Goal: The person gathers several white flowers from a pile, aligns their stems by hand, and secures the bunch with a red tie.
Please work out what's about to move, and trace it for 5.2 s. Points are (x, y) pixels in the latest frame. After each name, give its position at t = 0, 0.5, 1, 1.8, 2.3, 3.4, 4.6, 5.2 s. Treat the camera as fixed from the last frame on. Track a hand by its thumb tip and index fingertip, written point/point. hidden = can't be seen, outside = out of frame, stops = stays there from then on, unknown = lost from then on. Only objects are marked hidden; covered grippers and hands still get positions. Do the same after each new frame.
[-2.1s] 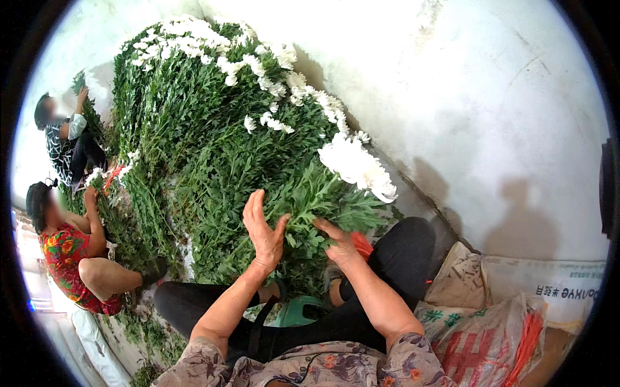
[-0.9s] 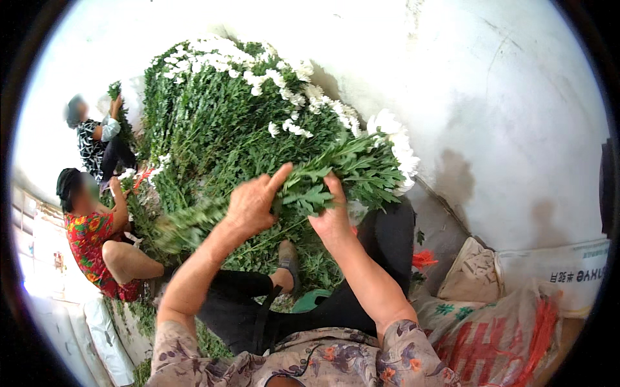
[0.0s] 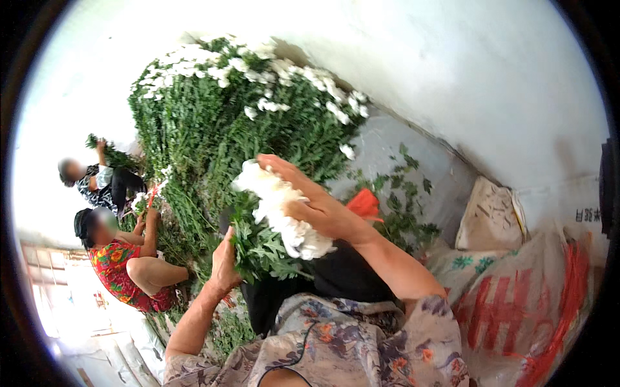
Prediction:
first bunch of white chrysanthemums: (266, 235) (258, 206) (222, 207) (253, 203) (266, 245) (257, 252) (261, 254) (264, 253)
red plastic tie: hidden hidden (358, 203) (286, 212) (246, 217) (263, 224) (269, 227) (269, 237)
left hand: (253, 261)/(231, 225) (264, 268)/(258, 241) (237, 253)/(233, 241) (234, 266)/(251, 247) (295, 244)/(288, 233) (267, 248)/(262, 244) (265, 230)/(259, 225) (260, 240)/(254, 239)
right hand: (285, 207)/(269, 163) (249, 243)/(246, 217) (365, 206)/(371, 202) (321, 207)/(320, 199) (262, 235)/(265, 234) (271, 217)/(270, 219) (273, 222)/(271, 217) (277, 233)/(286, 231)

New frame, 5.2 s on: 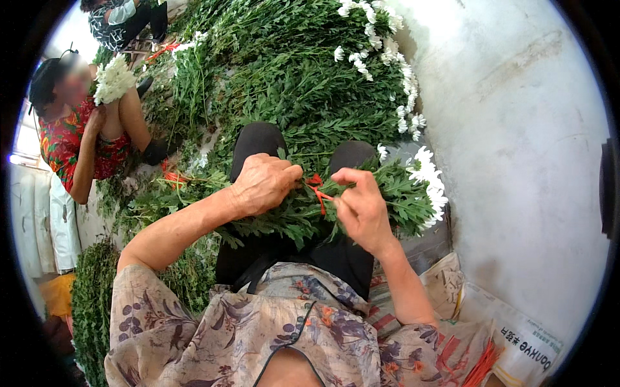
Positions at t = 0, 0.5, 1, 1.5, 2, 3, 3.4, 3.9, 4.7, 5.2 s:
first bunch of white chrysanthemums: (300, 205) (303, 206) (304, 208) (305, 210) (307, 211) (273, 208) (259, 175) (213, 169) (274, 206) (278, 207)
red plastic tie: (318, 193) (318, 185) (330, 199) (326, 198) (324, 205) (330, 209) (358, 173) (359, 184) (361, 202) (344, 204)
left hand: (295, 186)/(292, 181) (319, 154)/(320, 177) (327, 207)/(330, 200) (325, 201)/(330, 201) (321, 192)/(325, 188) (314, 253)/(319, 243) (363, 237)/(363, 220) (255, 135)/(245, 94) (199, 200)/(193, 197) (118, 122)/(127, 123)
right hand: (338, 197)/(350, 202) (327, 222)/(340, 223) (337, 201)/(347, 205) (337, 209)/(338, 204) (337, 203)/(338, 194) (338, 221)/(334, 179) (371, 176)/(365, 156) (259, 150)/(255, 120) (379, 195)/(362, 179) (360, 196)/(343, 184)

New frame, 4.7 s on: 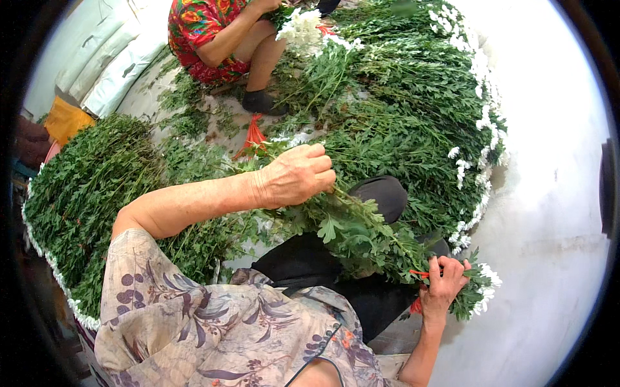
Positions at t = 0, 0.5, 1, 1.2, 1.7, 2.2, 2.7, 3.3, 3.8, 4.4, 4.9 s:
first bunch of white chrysanthemums: (373, 237) (356, 235) (429, 168) (447, 169) (398, 183) (234, 69) (83, 230) (114, 214) hidden hidden hidden
red plastic tie: (419, 274) (406, 267) hidden hidden hidden hidden hidden hidden hidden hidden hidden
second bunch of white chrysanthemums: hidden hidden hidden hidden hidden hidden hidden hidden (406, 204) (431, 211) (427, 226)
left hand: (321, 188)/(322, 182) (295, 59)/(300, 68) (297, 124)/(314, 134) (303, 130)/(320, 128) (239, 102)/(233, 90) (222, 115)/(207, 102) (65, 229)/(72, 231) (128, 208)/(115, 216) (365, 187)/(372, 179) (388, 198)/(385, 196) (381, 205)/(372, 201)
right hand: (432, 277)/(434, 259) (419, 270)/(419, 254) (467, 262)/(468, 248) (475, 263)/(477, 252) (462, 254)/(465, 238) (368, 213)/(371, 200) (417, 207)/(416, 201) (366, 257)/(369, 247) (368, 260)/(366, 257) (422, 224)/(421, 228) (430, 221)/(426, 221)

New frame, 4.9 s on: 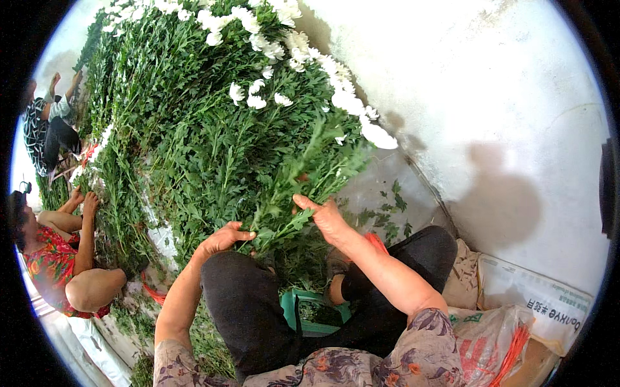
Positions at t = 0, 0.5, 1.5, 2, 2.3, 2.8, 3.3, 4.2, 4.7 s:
second bunch of white chrysanthemums: (305, 198) (312, 199) (333, 222) (330, 220) (334, 222) (329, 195) (332, 216) (328, 206) (332, 211)
left hand: (254, 236)/(249, 232) (229, 193)/(222, 187) (266, 231)/(265, 222) (229, 227)/(229, 219) (189, 262)/(186, 253) (252, 267)/(251, 257) (273, 229)/(271, 218) (289, 242)/(294, 226) (243, 182)/(237, 173)
right hand: (298, 198)/(300, 190) (312, 198)/(314, 198) (330, 224)/(323, 224) (322, 224)/(318, 223) (331, 224)/(322, 230) (356, 188)/(330, 188) (330, 218)/(331, 214) (316, 219)/(315, 211) (320, 221)/(321, 217)

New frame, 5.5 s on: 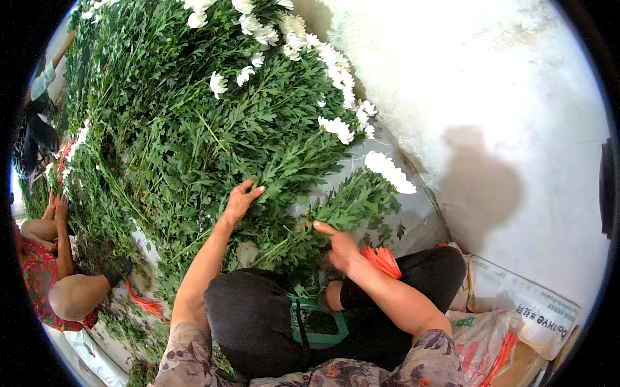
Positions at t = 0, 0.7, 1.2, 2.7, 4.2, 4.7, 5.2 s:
second bunch of white chrysanthemums: (331, 215) (318, 201) (317, 200) (320, 199) (302, 208) (316, 218) (315, 214)
left hand: (261, 189)/(257, 182) (263, 242)/(258, 230) (261, 236)/(262, 221) (293, 229)/(284, 216) (260, 217)/(260, 195) (236, 190)/(233, 168) (246, 137)/(241, 122)
right hand: (318, 224)/(314, 223) (312, 226)/(305, 213) (308, 220)/(309, 210) (305, 221)/(300, 214) (296, 227)/(291, 220) (317, 229)/(318, 215) (308, 228)/(305, 223)

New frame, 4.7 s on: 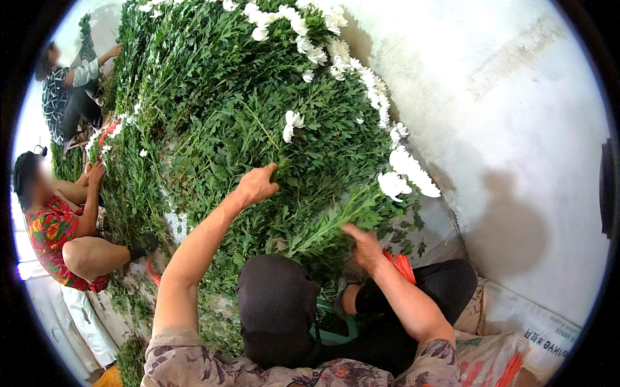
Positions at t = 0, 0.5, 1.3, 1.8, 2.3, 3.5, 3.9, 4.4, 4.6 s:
second bunch of white chrysanthemums: (344, 218) (343, 214) (342, 204) (337, 206) (326, 214) (336, 224) (343, 224) (354, 237) (356, 242)
single white chrysanthemum stem: hidden hidden (281, 161) (281, 161) (281, 161) (281, 161) (310, 145) (339, 185) (329, 199)
left hand: (274, 185)/(274, 166) (290, 139)/(287, 126) (367, 193)/(361, 169) (354, 186)/(346, 161) (333, 197)/(334, 173) (253, 209)/(241, 189) (294, 164)/(294, 151) (326, 195)/(330, 180) (317, 204)/(325, 189)
right hand: (345, 225)/(345, 217) (336, 224)/(333, 222) (321, 223)/(324, 205) (313, 223)/(314, 212) (314, 226)/(312, 211) (340, 227)/(333, 227) (342, 230)/(337, 229) (349, 243)/(346, 244) (351, 249)/(350, 249)

